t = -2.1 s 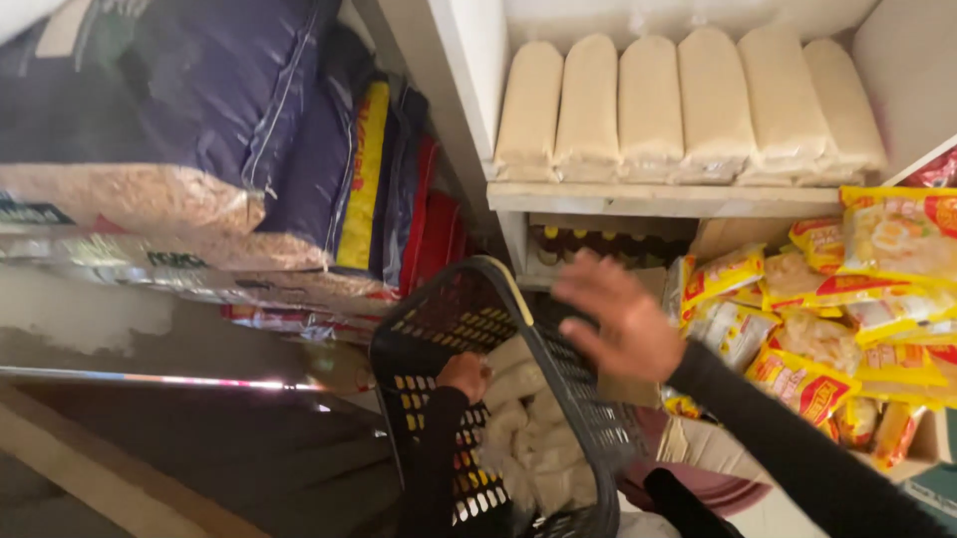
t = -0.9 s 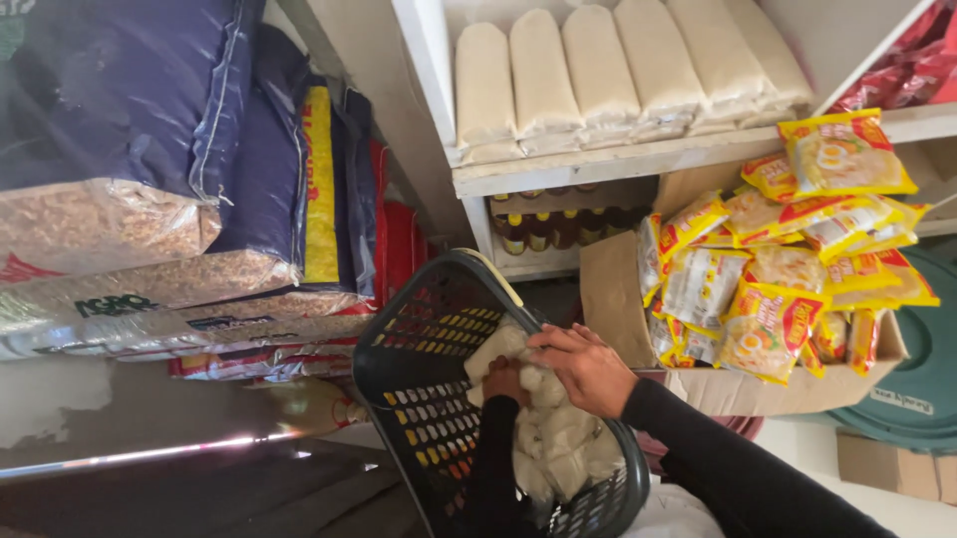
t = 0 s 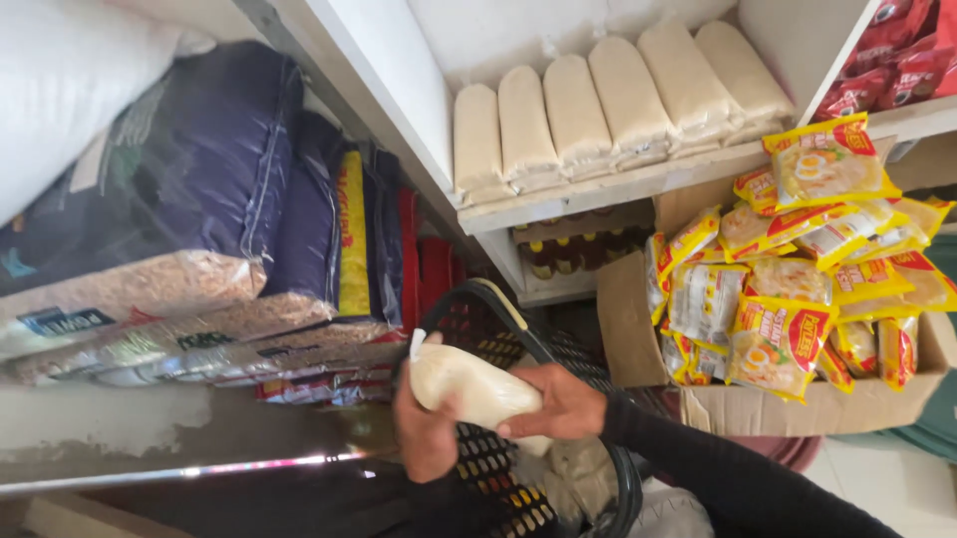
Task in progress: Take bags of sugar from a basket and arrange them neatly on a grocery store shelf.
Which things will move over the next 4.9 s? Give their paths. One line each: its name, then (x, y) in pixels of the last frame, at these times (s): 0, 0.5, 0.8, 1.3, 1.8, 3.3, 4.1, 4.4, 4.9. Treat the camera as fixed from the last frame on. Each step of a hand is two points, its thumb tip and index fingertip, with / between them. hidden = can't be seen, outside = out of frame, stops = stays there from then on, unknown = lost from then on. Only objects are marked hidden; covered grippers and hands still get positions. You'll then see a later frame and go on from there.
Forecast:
clear plastic bag of sugar: (476, 392) (515, 385) (560, 382) (619, 302) (637, 253) (629, 273) (668, 243) (691, 231) (727, 244)
left hand: (454, 385)/(441, 360) (518, 373)/(505, 337) (552, 352)/(529, 326) (584, 234)/(581, 223) (622, 225)/(615, 211) (611, 277)/(595, 232) (709, 290)/(694, 251) (716, 284)/(708, 249) (737, 320)/(723, 293)
right hand: (502, 435)/(492, 406) (524, 417)/(518, 392) (563, 412)/(552, 372) (644, 341)/(625, 318) (693, 313)/(669, 276) (717, 291)/(697, 268) (700, 281)/(681, 266) (726, 251)/(689, 230) (737, 250)/(716, 220)

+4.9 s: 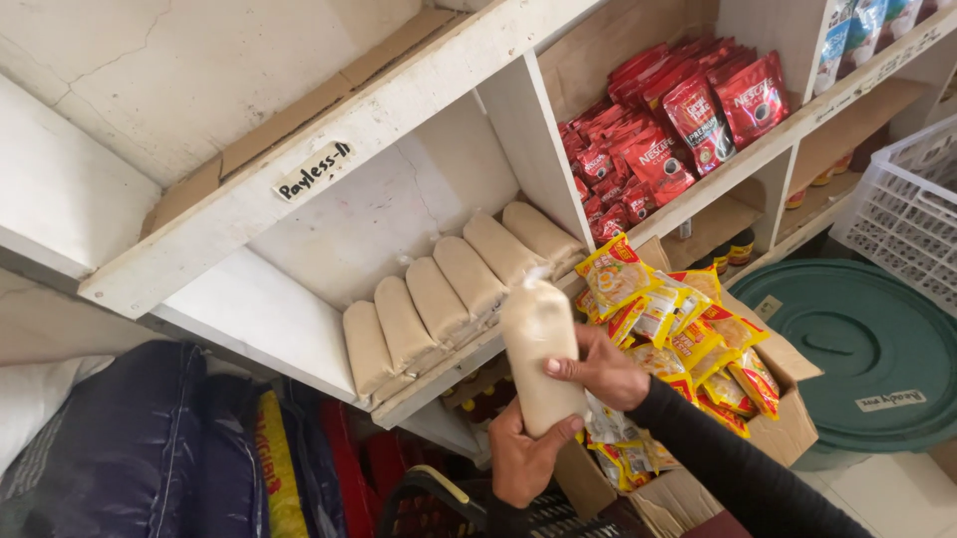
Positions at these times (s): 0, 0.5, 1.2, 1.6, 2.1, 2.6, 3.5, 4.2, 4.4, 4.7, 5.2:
clear plastic bag of sugar: (544, 359) (566, 374) (529, 379) (534, 286) (536, 242) (539, 243) (547, 244) (545, 219) stops
left hand: (578, 416)/(565, 395) (571, 419)/(568, 406) (522, 372)/(512, 347) (491, 248)/(484, 241) (503, 201)/(499, 201) (507, 207)/(495, 207) (543, 208)/(524, 199) (490, 356)/(474, 333) (444, 469)/(439, 457) outside (513, 534)/(490, 512)
right hand: (546, 364)/(531, 343) (546, 343)/(538, 337) (537, 410)/(522, 343) (563, 320)/(564, 318) (561, 259)/(567, 271) (563, 257)/(564, 262) (573, 249)/(568, 262) (549, 365)/(542, 351) (517, 453)/(509, 430) (463, 528)/(448, 513) outside

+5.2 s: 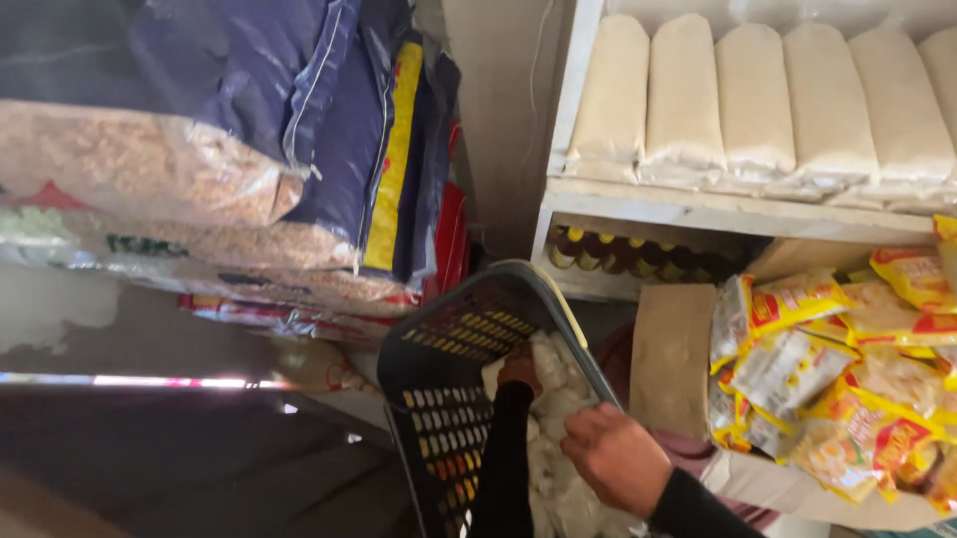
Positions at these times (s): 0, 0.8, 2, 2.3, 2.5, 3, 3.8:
clear plastic bag of sugar: (505, 374) (511, 366) (715, 464) (819, 467) (836, 414) (855, 387) (929, 419)
left hand: (535, 377)/(524, 343) (526, 370)/(513, 349) (748, 435)/(706, 373) (904, 518)/(822, 394) (853, 521)/(800, 441) (828, 483)/(789, 432) (894, 477)/(851, 424)
right hand: (580, 465)/(578, 456) (576, 468)/(563, 425) (736, 536)/(700, 459) (786, 496)/(758, 417) (821, 437)/(788, 385) (895, 369)/(844, 334) outside

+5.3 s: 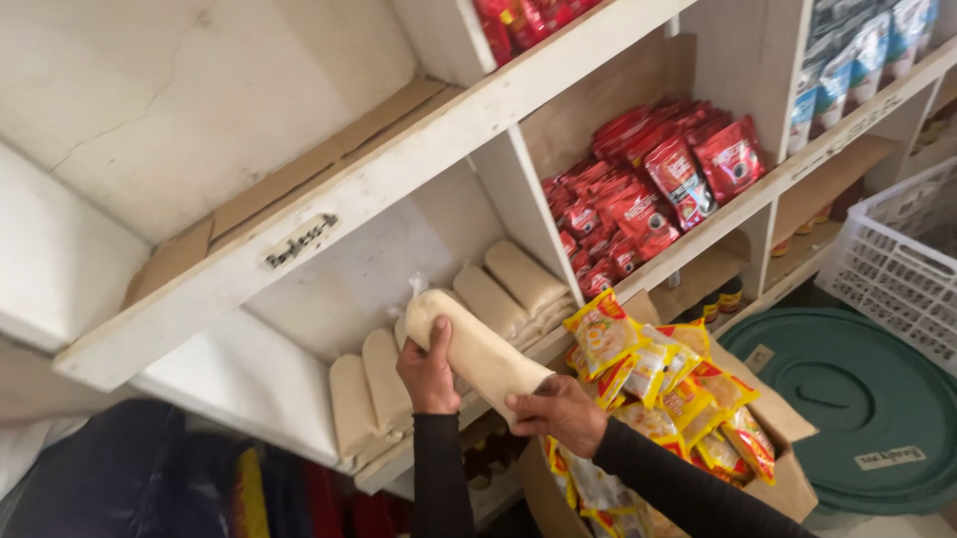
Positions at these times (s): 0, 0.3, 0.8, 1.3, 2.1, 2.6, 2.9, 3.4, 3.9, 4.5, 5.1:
clear plastic bag of sugar: (478, 356) (513, 297) (523, 282) (534, 292) (526, 264) (516, 268) stops
left hand: (442, 322)/(441, 315) (476, 254)/(473, 257) (498, 236)/(491, 245) (506, 240)/(488, 233) (503, 259)/(486, 238) outside outside outside outside outside outside/(383, 524)
right hand: (511, 401)/(505, 389) (530, 318)/(534, 329) (547, 287)/(541, 314) (559, 320)/(554, 323) (564, 332)/(560, 310) outside/(442, 515) outside outside outside outside outside

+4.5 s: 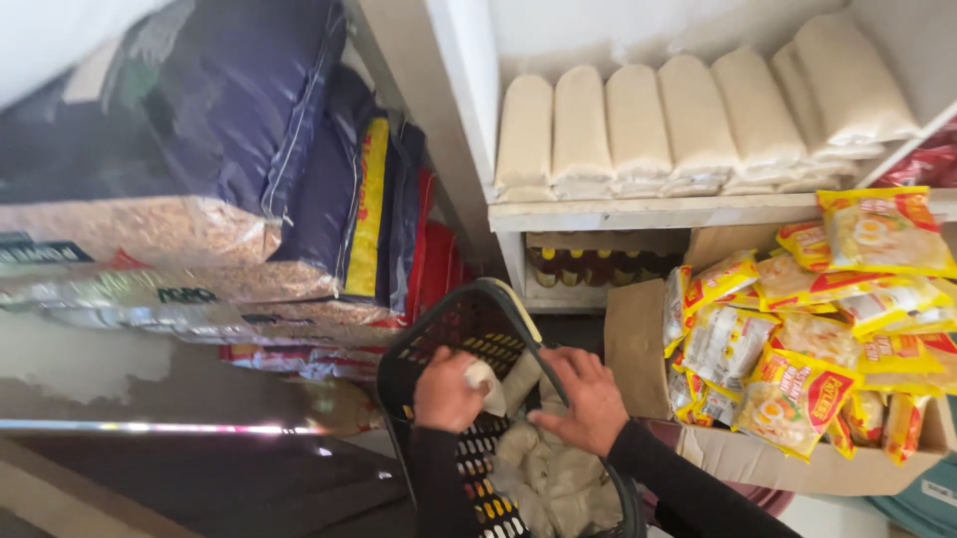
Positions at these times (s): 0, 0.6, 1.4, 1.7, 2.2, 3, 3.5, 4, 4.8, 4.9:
clear plastic bag of sugar: (487, 389) (605, 394) (657, 275) (672, 275) (682, 261) (709, 210) (714, 151) (704, 149) (715, 171) (716, 166)
left hand: (488, 386)/(477, 366) (710, 442)/(671, 309) (750, 281)/(728, 263) (794, 319)/(772, 275) (795, 280)/(773, 244) (783, 124)/(770, 122) (773, 44)/(754, 52) (753, 46)/(707, 70) (820, 72)/(764, 49) (821, 74)/(764, 49)
right hand: (539, 417)/(546, 350) (656, 458)/(613, 404) (765, 356)/(758, 311) (785, 333)/(773, 305) (800, 326)/(782, 293) (811, 277)/(793, 258) (785, 183)/(787, 216) (807, 192)/(793, 187) (858, 161)/(836, 193) (858, 161)/(840, 192)

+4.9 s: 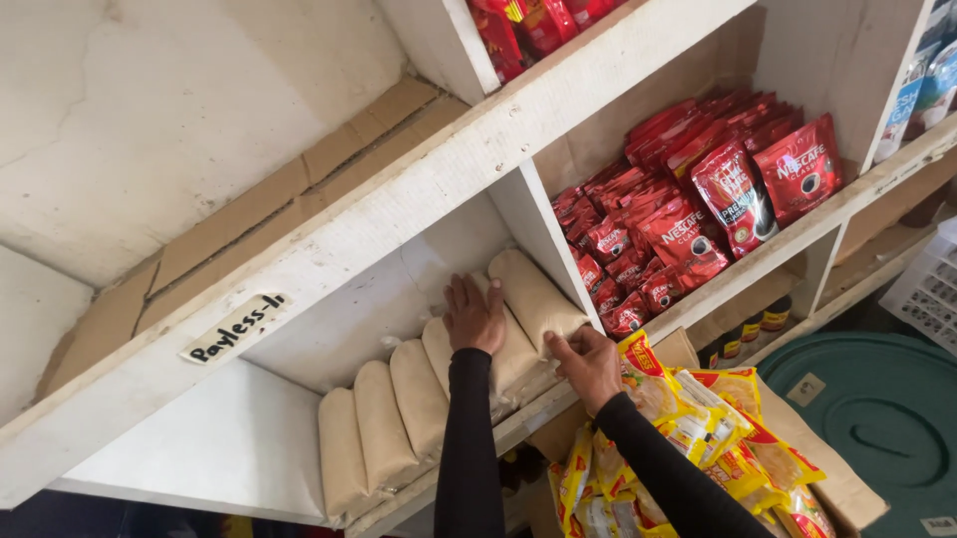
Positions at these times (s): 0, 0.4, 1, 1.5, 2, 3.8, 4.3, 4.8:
clear plastic bag of sugar: (507, 342) (508, 336) (505, 296) stops
left hand: (496, 284)/(463, 275) (502, 280)/(463, 271) (450, 441)/(425, 405) outside outside unknown
right hand: (548, 334)/(560, 354) (551, 326)/(558, 345) (539, 429)/(538, 404) outside outside unknown

